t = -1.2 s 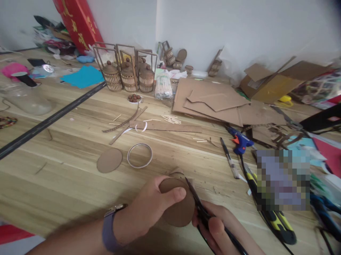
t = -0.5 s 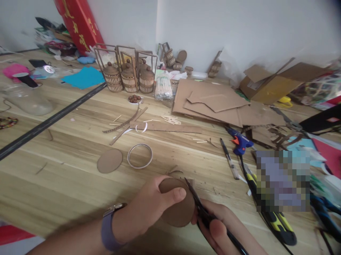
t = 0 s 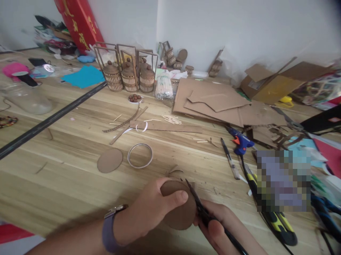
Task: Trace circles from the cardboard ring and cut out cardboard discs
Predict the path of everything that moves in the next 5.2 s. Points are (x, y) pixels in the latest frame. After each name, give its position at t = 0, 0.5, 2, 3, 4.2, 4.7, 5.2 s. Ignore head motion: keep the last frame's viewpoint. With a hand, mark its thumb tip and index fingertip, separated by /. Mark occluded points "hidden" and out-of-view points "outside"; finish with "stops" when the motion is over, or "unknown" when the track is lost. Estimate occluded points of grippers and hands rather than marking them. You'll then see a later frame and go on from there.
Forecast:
left hand: (190, 193)/(190, 191) (189, 194)/(190, 193) (190, 197)/(189, 199) (191, 199)/(188, 203) (191, 201)/(191, 203) (191, 203)/(191, 203) (191, 191)/(189, 187)
right hand: (212, 225)/(196, 232) (208, 222)/(202, 235) (210, 227)/(199, 234) (214, 226)/(205, 234) (213, 233)/(203, 235) (207, 228)/(197, 234) (203, 224)/(191, 225)

